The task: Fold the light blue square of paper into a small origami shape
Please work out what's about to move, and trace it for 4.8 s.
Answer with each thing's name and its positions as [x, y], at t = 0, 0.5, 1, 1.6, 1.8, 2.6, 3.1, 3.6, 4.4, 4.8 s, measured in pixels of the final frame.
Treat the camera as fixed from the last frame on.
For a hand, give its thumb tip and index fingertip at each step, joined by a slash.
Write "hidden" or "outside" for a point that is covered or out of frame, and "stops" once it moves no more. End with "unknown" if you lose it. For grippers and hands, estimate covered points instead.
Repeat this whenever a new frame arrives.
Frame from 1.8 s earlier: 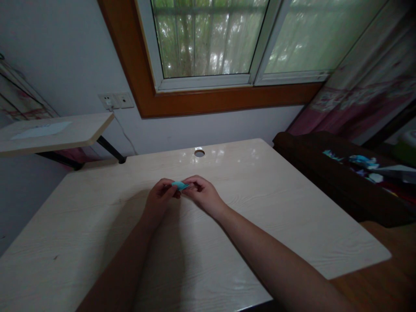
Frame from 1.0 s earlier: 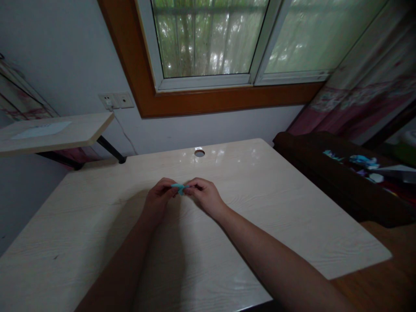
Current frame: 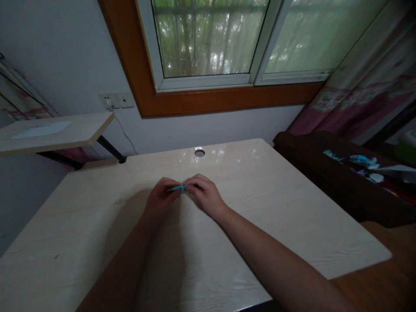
right hand: [187, 187]/[183, 187] [187, 188]/[183, 189] [189, 188]/[183, 188] [193, 185]/[185, 182] [189, 185]/[189, 174] [187, 188]/[188, 178] stops

